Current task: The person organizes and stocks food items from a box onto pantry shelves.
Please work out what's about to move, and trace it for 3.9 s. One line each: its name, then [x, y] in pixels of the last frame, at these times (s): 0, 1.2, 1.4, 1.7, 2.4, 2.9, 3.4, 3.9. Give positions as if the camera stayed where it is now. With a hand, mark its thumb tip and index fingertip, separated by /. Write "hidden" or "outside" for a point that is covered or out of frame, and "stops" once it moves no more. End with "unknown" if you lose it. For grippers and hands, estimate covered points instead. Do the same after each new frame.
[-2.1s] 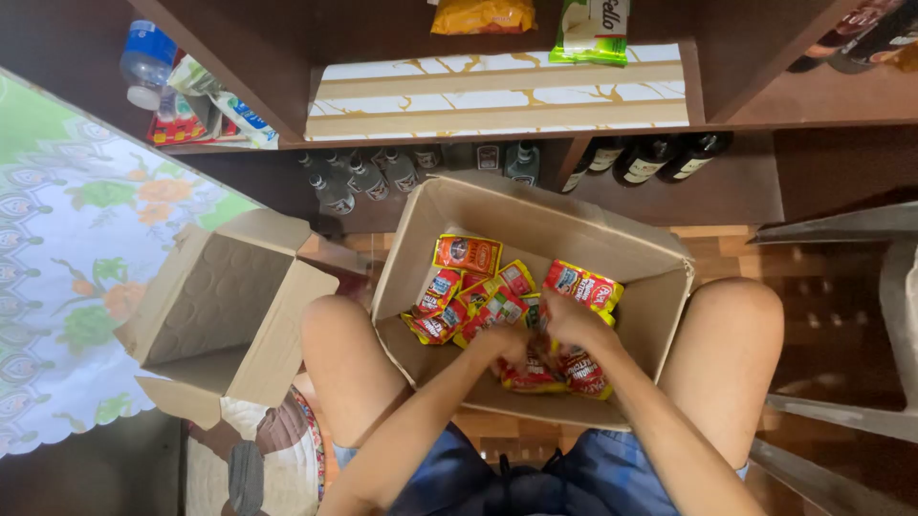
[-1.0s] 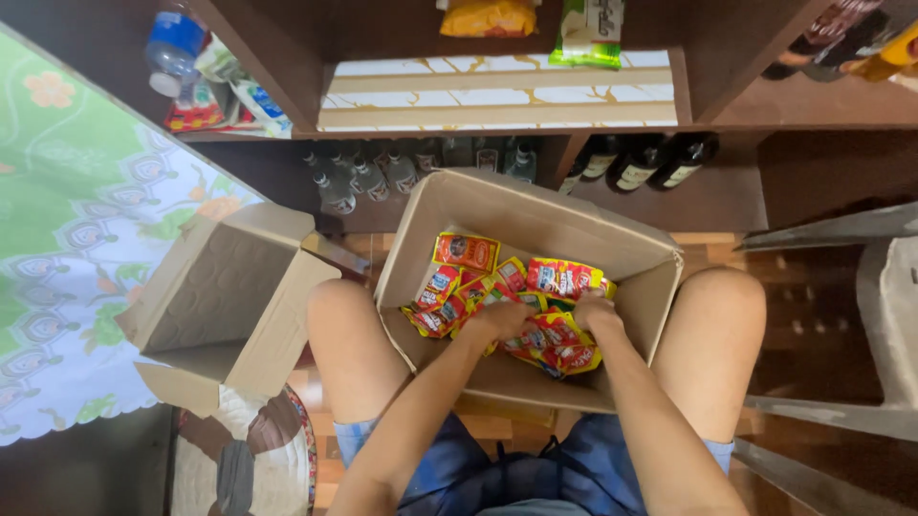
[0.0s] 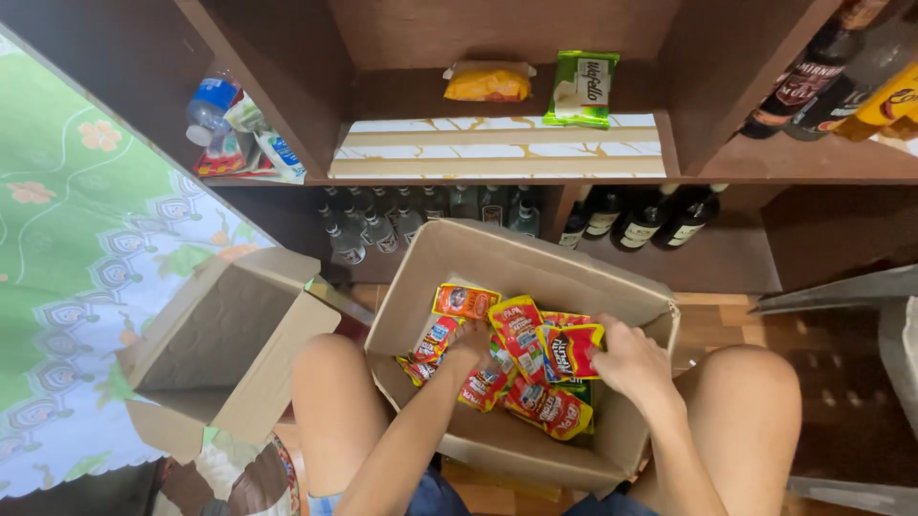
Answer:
red and yellow Datu Puti soy sauce pouch: [571, 351] [557, 282] [506, 290] [505, 301] [550, 308] [515, 308] [514, 318] [504, 322]
left hand: [501, 372]/[478, 317] [520, 284]/[528, 289] [488, 271]/[505, 259] [496, 281]/[509, 279] [550, 324]/[548, 306] [507, 296]/[523, 301] [502, 327]/[510, 309] [485, 313]/[493, 307]
right hand: [592, 350]/[598, 318] [595, 298]/[600, 272] [549, 317]/[551, 293] [528, 341]/[528, 312] [567, 273]/[553, 277] [534, 321]/[529, 306] [535, 326]/[523, 307] [517, 344]/[514, 311]

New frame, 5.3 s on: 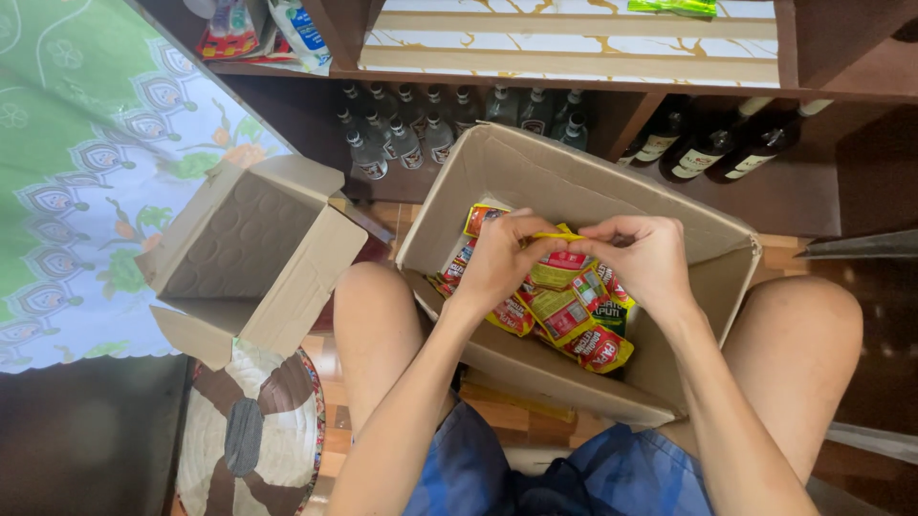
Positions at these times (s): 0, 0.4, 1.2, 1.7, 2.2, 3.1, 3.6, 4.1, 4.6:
red and yellow Datu Puti soy sauce pouch: [559, 249] [591, 243] [562, 229] [549, 237] [561, 253] [590, 270] [603, 263] [597, 303] [605, 302]
left hand: [560, 244]/[561, 236] [571, 244]/[582, 229] [527, 197]/[545, 192] [523, 201]/[546, 198] [543, 220]/[558, 200] [563, 226]/[590, 247] [620, 285]/[620, 254] [600, 269]/[597, 278] [613, 297]/[616, 278]
right hand: [584, 244]/[587, 234] [624, 203]/[587, 221] [567, 273]/[566, 202] [552, 279]/[564, 199] [586, 229]/[572, 223] [614, 209]/[597, 215] [636, 206]/[612, 211] [596, 247]/[591, 237] [611, 222]/[613, 242]

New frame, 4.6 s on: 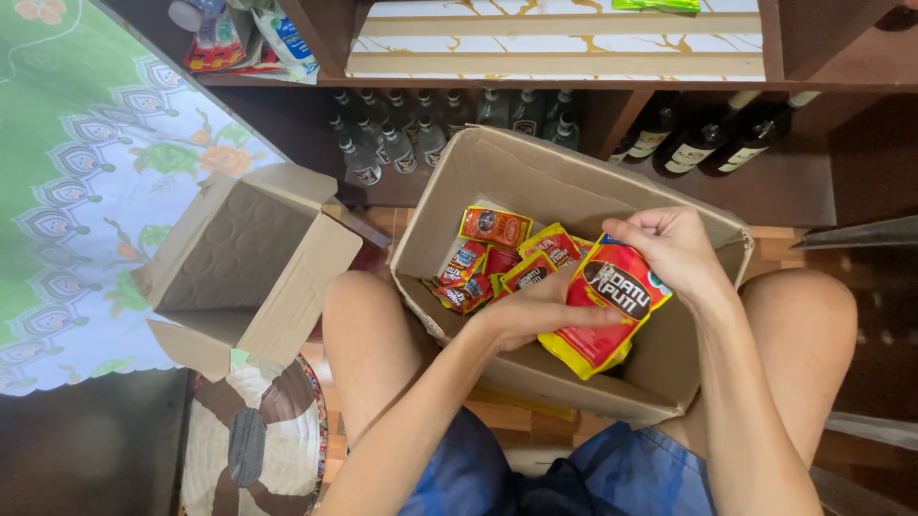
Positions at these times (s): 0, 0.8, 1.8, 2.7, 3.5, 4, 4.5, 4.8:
red and yellow Datu Puti soy sauce pouch: [605, 305] [548, 256] [533, 241] [522, 223] [518, 225] [525, 230] [541, 246] [549, 265]
left hand: [613, 301]/[616, 281] [536, 245]/[557, 243] [531, 239]/[543, 234] [513, 215]/[522, 204] [525, 213]/[528, 211] [536, 215]/[530, 205] [555, 232]/[555, 219] [563, 253]/[542, 229]
right hand: [610, 225]/[613, 245] [550, 277]/[549, 261] [543, 278]/[545, 268] [569, 255]/[578, 215] [555, 269]/[543, 262] [553, 271]/[540, 263] [565, 289]/[576, 207] [558, 303]/[587, 207]

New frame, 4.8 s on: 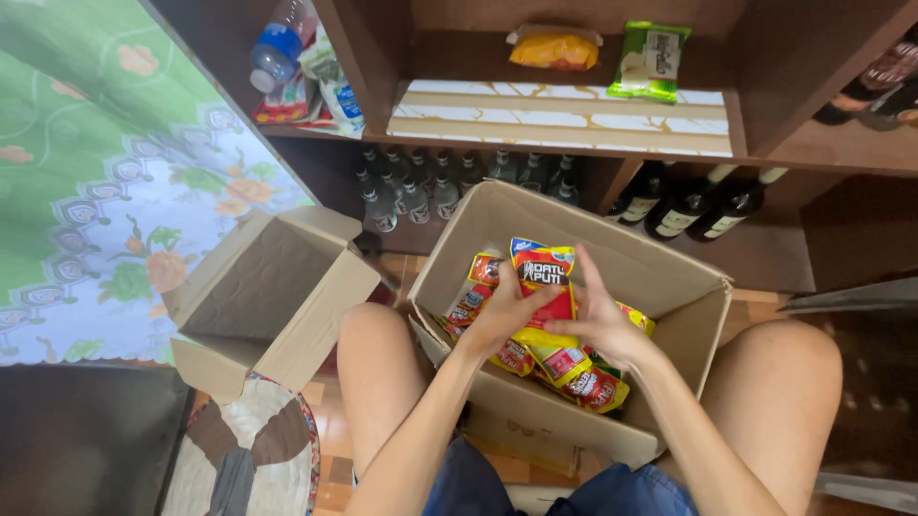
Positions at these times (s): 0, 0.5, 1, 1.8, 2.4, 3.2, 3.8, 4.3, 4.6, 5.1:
red and yellow Datu Puti soy sauce pouch: [545, 291] [552, 285] [505, 77] outside outside outside outside hidden hidden hidden
left hand: [556, 285]/[536, 266] [539, 322]/[527, 245] [489, 172]/[467, 10] outside outside outside outside [535, 241]/[529, 236] [543, 280]/[539, 277] [533, 296]/[532, 282]
right hand: [551, 330]/[576, 247] [553, 318]/[575, 236] [538, 156]/outside outside outside outside outside [544, 239]/[543, 233] [548, 282]/[548, 274] [558, 317]/[579, 293]

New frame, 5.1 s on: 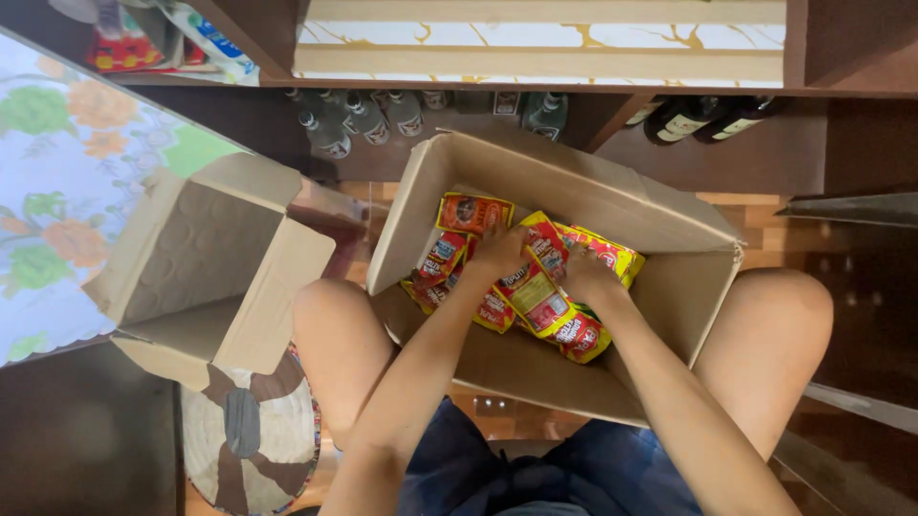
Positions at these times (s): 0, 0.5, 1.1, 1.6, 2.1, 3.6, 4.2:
red and yellow Datu Puti soy sauce pouch: [534, 295] [534, 295] [534, 295] [527, 297] [549, 229] [522, 277] [518, 278]
red Papa banana ketchup pouch: [605, 257] [605, 257] [589, 256] [611, 283] stops
left hand: [528, 252]/[526, 232] [548, 243]/[540, 223] [531, 230]/[529, 220] [519, 273]/[497, 253] [531, 208]/[543, 210] [517, 267]/[518, 261] [498, 274]/[511, 265]
right hand: [558, 277]/[583, 243] [559, 303]/[573, 249] [575, 241]/[599, 226] [532, 319]/[535, 298] [537, 252]/[541, 230] [542, 279]/[532, 266] [535, 285]/[539, 277]

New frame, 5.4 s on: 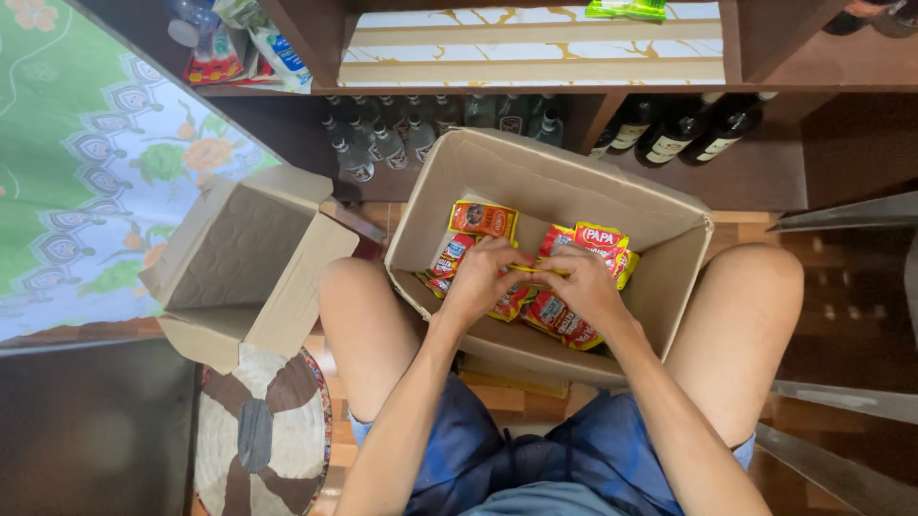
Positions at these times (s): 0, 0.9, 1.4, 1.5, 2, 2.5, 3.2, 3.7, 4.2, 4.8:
red and yellow Datu Puti soy sauce pouch: [525, 272] [531, 274] [556, 261] [558, 251] [548, 262] [548, 266] [559, 278] [554, 267] [545, 266] [528, 243]
left hand: [526, 275]/[527, 261] [519, 271]/[523, 266] [548, 297]/[551, 292] [568, 304]/[558, 287] [536, 240]/[547, 231] [539, 244]/[549, 233] [569, 302]/[560, 251] [561, 269]/[518, 210] [546, 269]/[525, 214] [509, 289]/[519, 187]
right hand: [540, 277]/[540, 268] [545, 277]/[540, 267] [572, 239]/[550, 244] [562, 256]/[548, 248] [564, 243]/[546, 241] [568, 237]/[548, 236] [584, 233]/[565, 232] [569, 243]/[588, 216] [552, 272]/[562, 213] [540, 284]/[555, 186]

